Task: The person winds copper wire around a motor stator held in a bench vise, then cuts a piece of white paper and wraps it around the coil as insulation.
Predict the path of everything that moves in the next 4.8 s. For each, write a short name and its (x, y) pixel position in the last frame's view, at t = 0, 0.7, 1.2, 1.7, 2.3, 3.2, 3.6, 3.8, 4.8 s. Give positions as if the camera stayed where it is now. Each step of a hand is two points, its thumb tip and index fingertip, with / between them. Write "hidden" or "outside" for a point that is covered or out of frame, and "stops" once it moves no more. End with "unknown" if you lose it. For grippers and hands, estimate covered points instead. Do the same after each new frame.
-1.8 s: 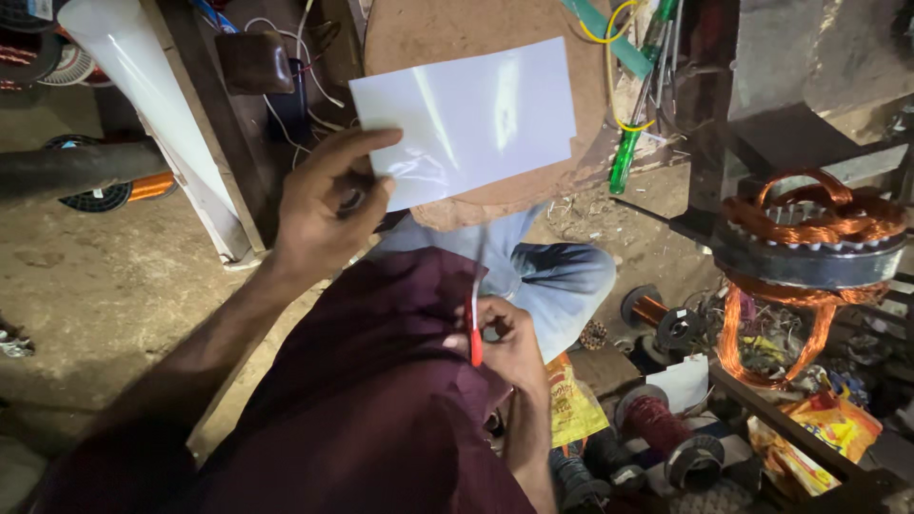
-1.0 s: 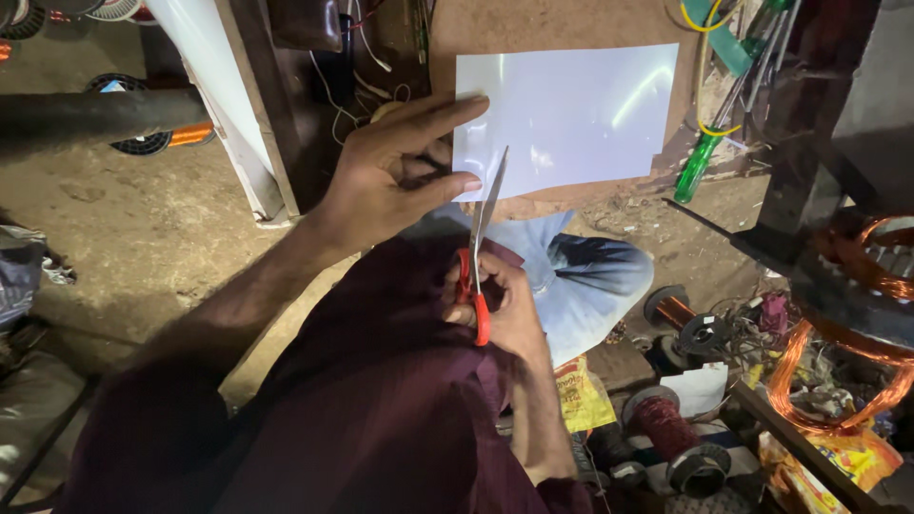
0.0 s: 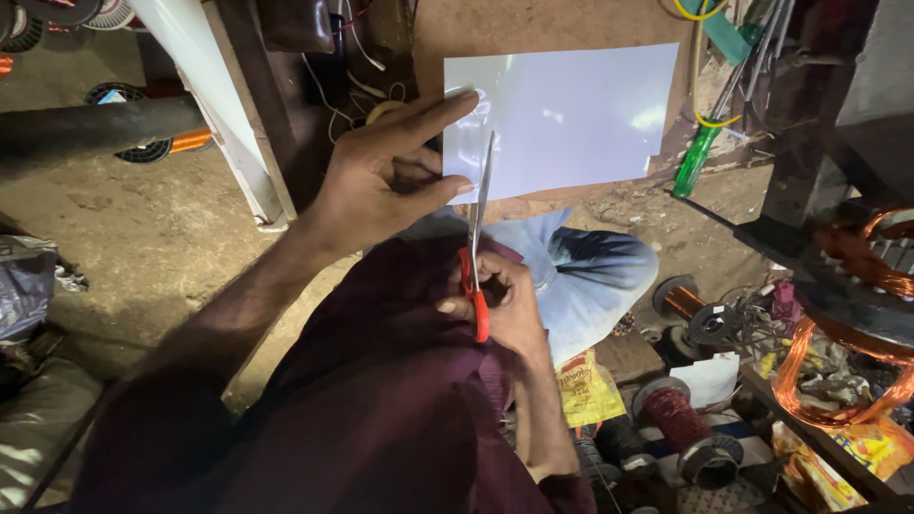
red-handled scissors: (476, 257) (491, 239) (541, 188) (486, 240) (490, 222) (484, 226) (476, 227) (476, 232) (472, 280)
large white insulation sheet: (558, 121) (588, 146) (598, 83) (573, 70) stops
left hand: (463, 190)/(467, 102) (492, 216)/(516, 114) (517, 119)/(502, 9) (523, 153)/(534, 127) (537, 163)/(540, 135) (534, 161)/(537, 132) (518, 155)/(522, 124) (513, 152)/(514, 125) (559, 75)/(573, 25)
right hand: (439, 305)/(459, 288) (461, 276)/(484, 257) (505, 225)/(522, 229) (456, 285)/(475, 256) (464, 267)/(489, 255) (464, 264)/(488, 267) (457, 274)/(479, 253) (458, 265)/(483, 265) (519, 311)/(520, 284)

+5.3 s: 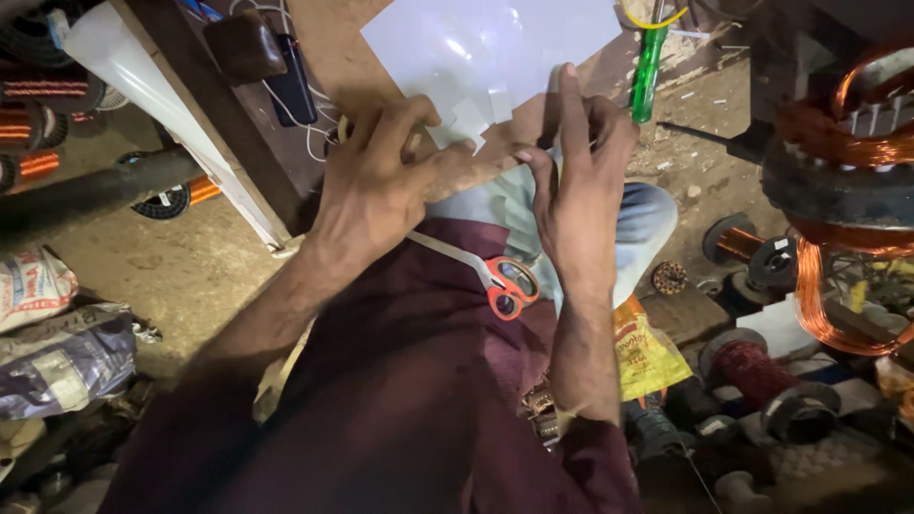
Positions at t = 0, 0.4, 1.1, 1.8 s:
small white paper piece: (470, 119) (475, 143) (507, 116) (601, 263)
left hand: (429, 155)/(472, 143) (472, 178)/(461, 123) (452, 120)/(457, 82) (565, 234)/(592, 240)
right hand: (511, 149)/(549, 86) (492, 179)/(493, 155) (518, 168)/(515, 132) (598, 275)/(616, 260)

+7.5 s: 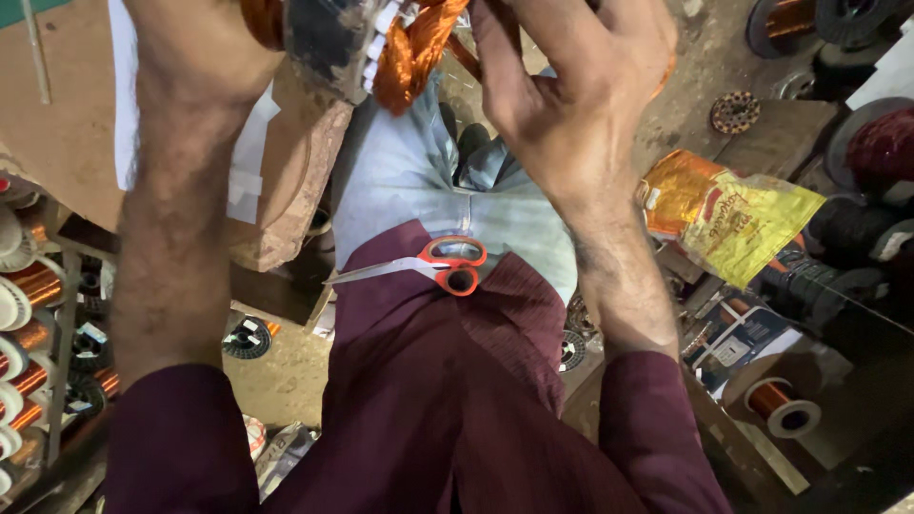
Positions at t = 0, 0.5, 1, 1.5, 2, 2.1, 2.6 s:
small white paper piece: hidden hidden hidden (166, 180) (245, 258) (255, 263) (276, 270)
copper wire coil loop: (468, 60) (505, 74) (539, 88) stops

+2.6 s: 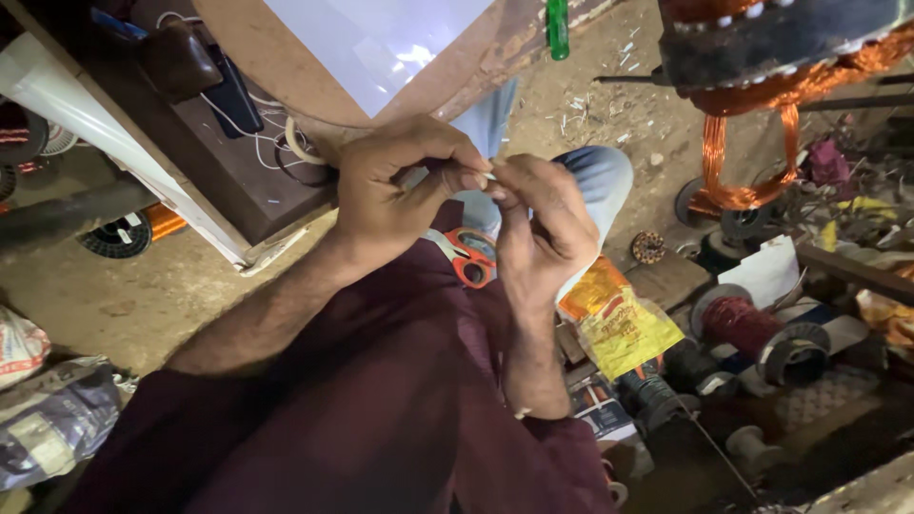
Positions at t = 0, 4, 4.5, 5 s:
copper wire coil loop: (750, 164) (784, 208) (747, 199) (744, 202)
right hand: (501, 184)/(505, 170) (724, 231)/(732, 236) (678, 244)/(694, 246) (678, 280)/(722, 281)

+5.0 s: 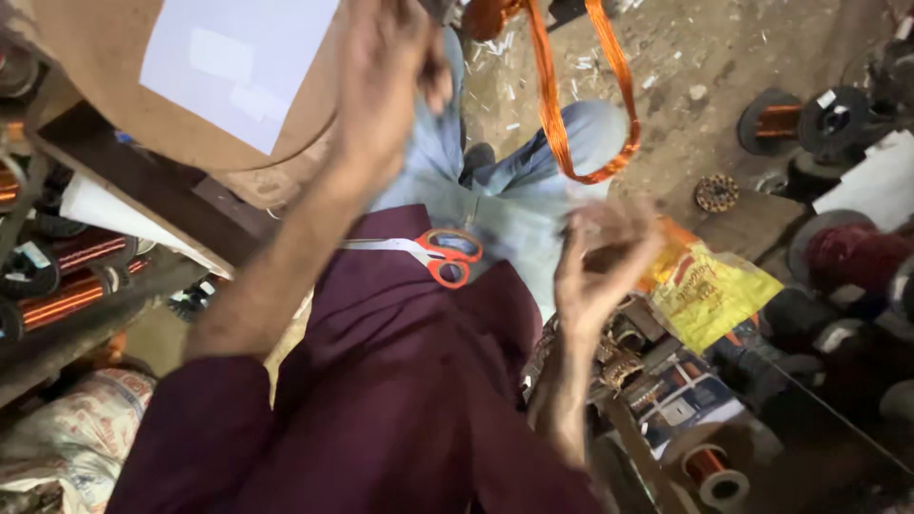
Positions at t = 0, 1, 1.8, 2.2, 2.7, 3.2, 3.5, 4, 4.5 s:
copper wire coil loop: (586, 107) (586, 107) (532, 104) (489, 131) (516, 126) (511, 131) (524, 112) (581, 113) outside
left hand: (415, 23)/(438, 51) (399, 93)/(420, 120) (540, 225)/(533, 211) (483, 261)/(451, 260) (500, 256)/(465, 258) (446, 191)/(448, 149) (433, 142)/(424, 96) (261, 34)/outside outside
right hand: (571, 217)/(618, 204) (609, 301)/(601, 301) (589, 158)/(572, 150) (666, 99)/(670, 74) (572, 141)/(628, 136) (781, 203)/(796, 193) (466, 191)/(494, 163) (645, 221)/(672, 116) (433, 48)/outside

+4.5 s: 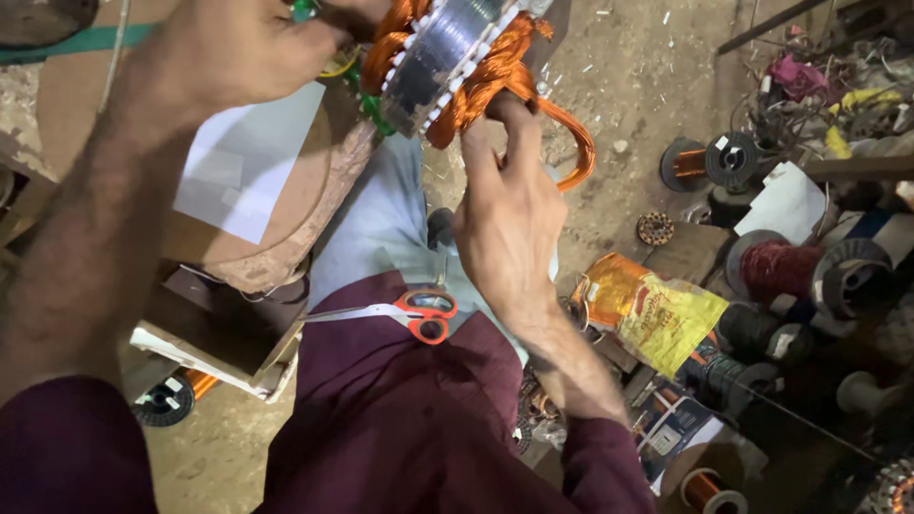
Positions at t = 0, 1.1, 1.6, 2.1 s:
copper wire coil loop: (560, 146) (568, 116) (568, 110) (573, 127)
left hand: (341, 31)/(378, 23) (391, 22)/(435, 20) (465, 50)/(462, 49) (420, 53)/(414, 36)
right hand: (491, 177)/(472, 123) (533, 142)/(543, 123) (539, 142)/(554, 119) (561, 173)/(566, 154)

